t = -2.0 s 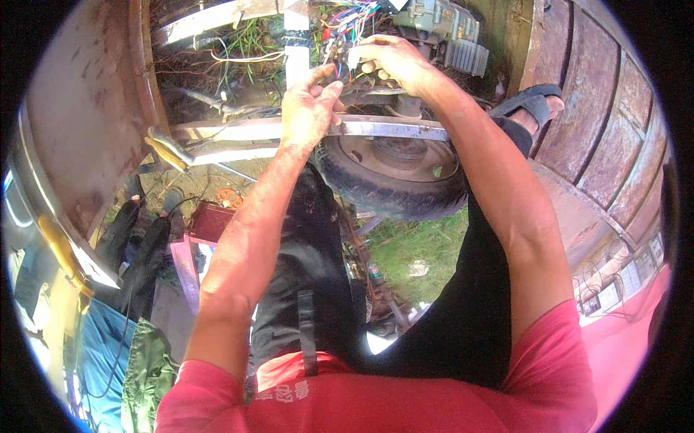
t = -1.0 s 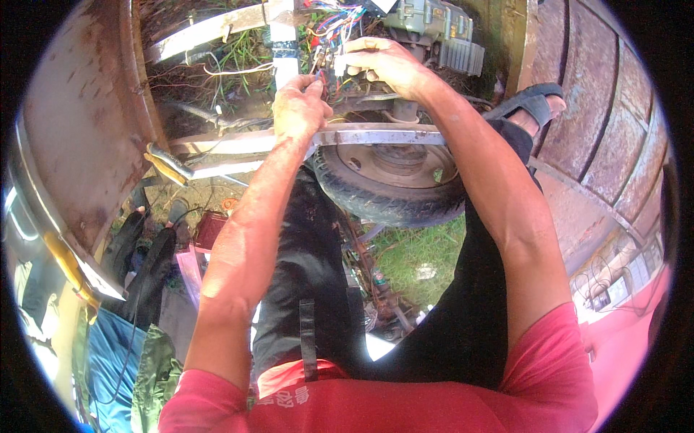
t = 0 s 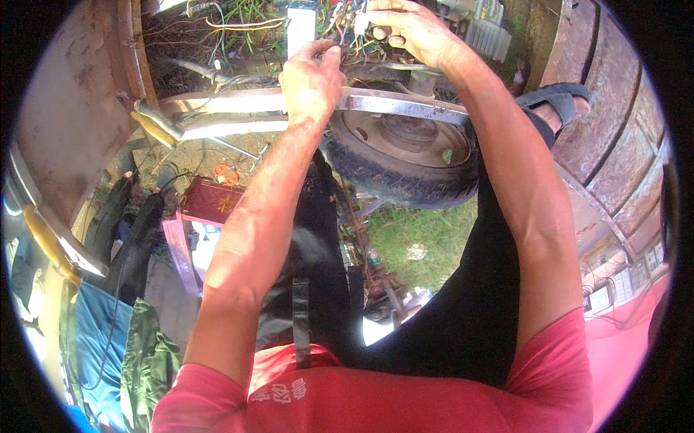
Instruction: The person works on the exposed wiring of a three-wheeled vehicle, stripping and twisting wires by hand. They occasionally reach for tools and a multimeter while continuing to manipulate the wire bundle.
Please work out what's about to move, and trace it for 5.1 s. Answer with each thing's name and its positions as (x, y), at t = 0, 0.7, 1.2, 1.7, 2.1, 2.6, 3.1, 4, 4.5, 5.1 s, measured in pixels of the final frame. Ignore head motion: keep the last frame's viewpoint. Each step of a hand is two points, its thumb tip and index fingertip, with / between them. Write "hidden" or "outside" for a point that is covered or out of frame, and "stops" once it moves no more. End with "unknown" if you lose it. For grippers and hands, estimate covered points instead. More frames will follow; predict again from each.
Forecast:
left hand: (335, 51)/(328, 48) (344, 51)/(340, 44) (351, 50)/(348, 44) (350, 51)/(348, 51) (345, 46)/(345, 46) (353, 49)/(357, 51) (356, 44)/(360, 43) (351, 53)/(354, 50) (350, 48)/(347, 44) (350, 49)/(343, 46)
right hand: (368, 16)/(366, 15) (368, 19)/(365, 15) (368, 18)/(365, 14) (361, 25)/(359, 20) (359, 39)/(355, 29) (375, 32)/(372, 27) (367, 24)/(368, 20) (358, 22)/(364, 31) (356, 24)/(358, 31) (354, 29)/(356, 34)

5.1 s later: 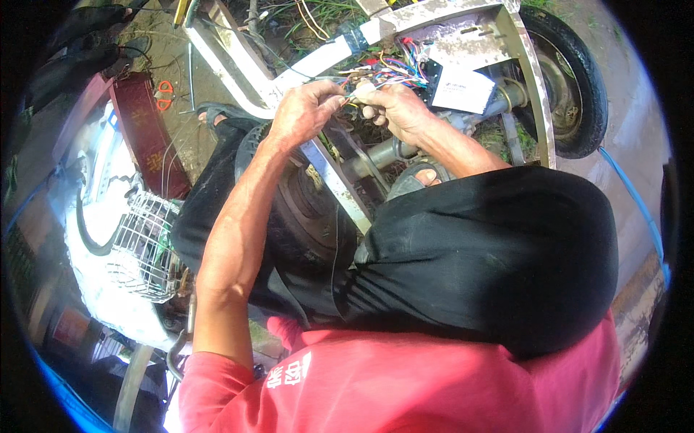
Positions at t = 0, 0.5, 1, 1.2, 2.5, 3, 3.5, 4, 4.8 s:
wire bundle with white connector: (363, 88) (367, 90) (365, 89) (362, 88) (366, 100) stops
left hand: (342, 101)/(340, 96) (340, 106)/(334, 99) (338, 100)/(334, 99) (335, 100)/(331, 96) (344, 125)/(339, 122) (344, 129)/(340, 125) (341, 124)/(336, 122) (340, 124)/(332, 121) (336, 119)/(341, 124)
right hand: (360, 94)/(356, 98) (362, 97)/(359, 98) (362, 94)/(356, 98) (361, 93)/(354, 99) (352, 113)/(354, 123) (354, 114)/(357, 121) (354, 114)/(352, 120) (351, 111)/(358, 122) (352, 108)/(358, 124)

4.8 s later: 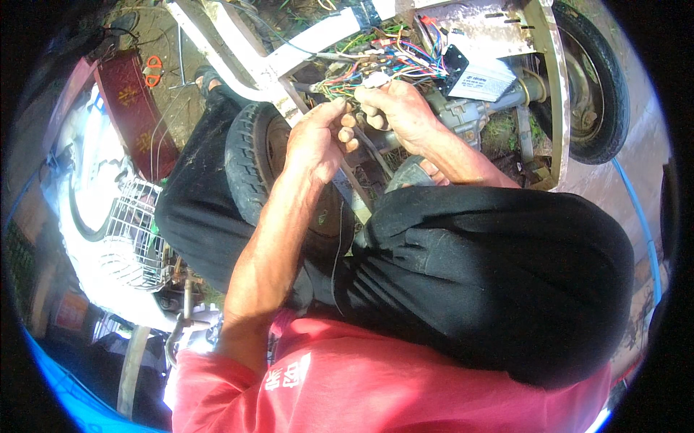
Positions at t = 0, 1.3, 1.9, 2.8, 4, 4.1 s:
left hand: (338, 101)/(344, 107) (333, 106)/(333, 111) (332, 93)/(328, 90) (348, 95)/(344, 87) stops

